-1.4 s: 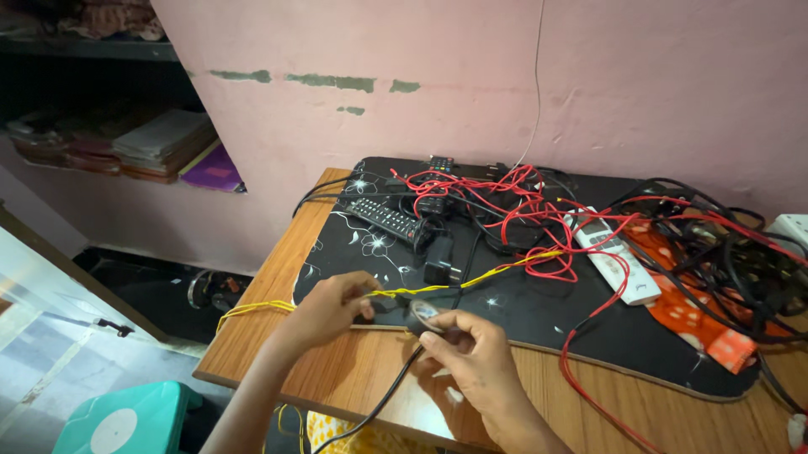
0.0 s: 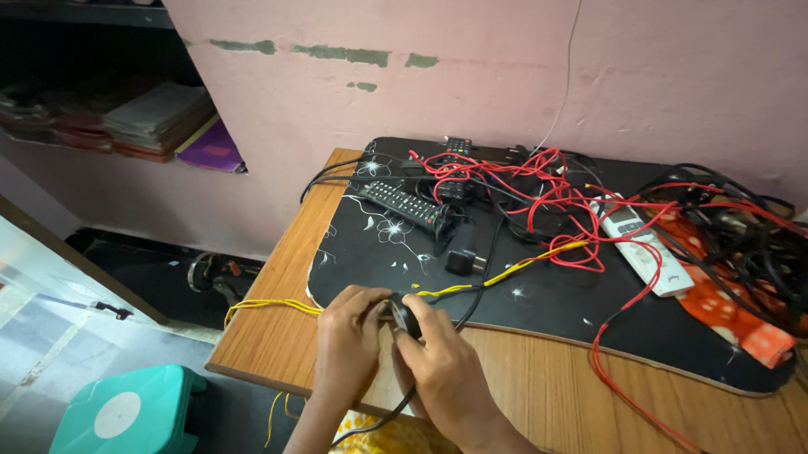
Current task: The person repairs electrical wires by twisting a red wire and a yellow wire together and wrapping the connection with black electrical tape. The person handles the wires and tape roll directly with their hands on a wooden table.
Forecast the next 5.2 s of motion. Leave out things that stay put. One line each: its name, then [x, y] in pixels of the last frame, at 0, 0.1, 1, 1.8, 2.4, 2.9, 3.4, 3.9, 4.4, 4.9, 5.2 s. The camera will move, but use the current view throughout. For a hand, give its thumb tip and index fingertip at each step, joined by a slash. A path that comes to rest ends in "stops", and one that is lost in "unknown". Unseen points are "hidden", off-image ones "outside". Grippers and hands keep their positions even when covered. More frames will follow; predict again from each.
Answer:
black electrical tape roll: [404, 317] [401, 319] [408, 319] [409, 319] [414, 278] [415, 286] [396, 284] [388, 294] [417, 328] [424, 282] [429, 286]
yellow twisted wire: [418, 296] [415, 296] [426, 299] [427, 308] [420, 297] [398, 305] [393, 306] [410, 271] [415, 302] [431, 303] [433, 304]
left hand: [378, 306]/[387, 295] [375, 304]/[385, 295] [386, 300]/[403, 287] [392, 302]/[404, 293] [390, 310]/[395, 306] [396, 310]/[404, 308] [387, 299]/[399, 294] [386, 276]/[397, 273] [419, 314]/[408, 297] [418, 302]/[406, 275] [418, 306]/[414, 290]
right hand: [407, 351]/[399, 326] [404, 354]/[397, 333] [405, 297]/[399, 311] [421, 314]/[412, 311] [416, 267]/[407, 268] [426, 277]/[403, 270] [410, 321]/[392, 306] [456, 325]/[451, 295] [445, 302]/[449, 291] [443, 314]/[446, 301] [443, 313]/[449, 302]

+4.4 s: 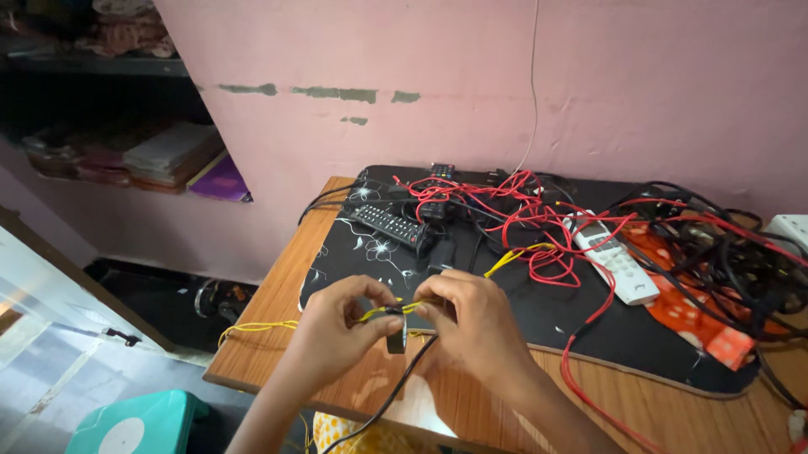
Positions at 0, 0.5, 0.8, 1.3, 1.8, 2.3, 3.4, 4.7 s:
black electrical tape roll: [395, 334] [400, 291] [404, 294] [406, 309] [405, 314] [400, 294] [398, 324] [410, 294]
yellow twisted wire: [393, 310] [406, 310] [407, 311] [411, 305] [415, 328] [407, 320] [416, 305] [410, 331]
left hand: [397, 321]/[387, 306] [394, 309]/[383, 285] [394, 313]/[389, 298] [385, 320]/[390, 303] [403, 320]/[398, 317] [388, 312]/[388, 298] [392, 310]/[376, 303] [398, 318]/[404, 316]
right hand: [418, 309]/[422, 299] [416, 320]/[420, 308] [416, 318]/[422, 309] [417, 292]/[423, 306] [405, 296]/[405, 306] [407, 319]/[407, 299] [406, 337]/[432, 308] [418, 317]/[407, 311]

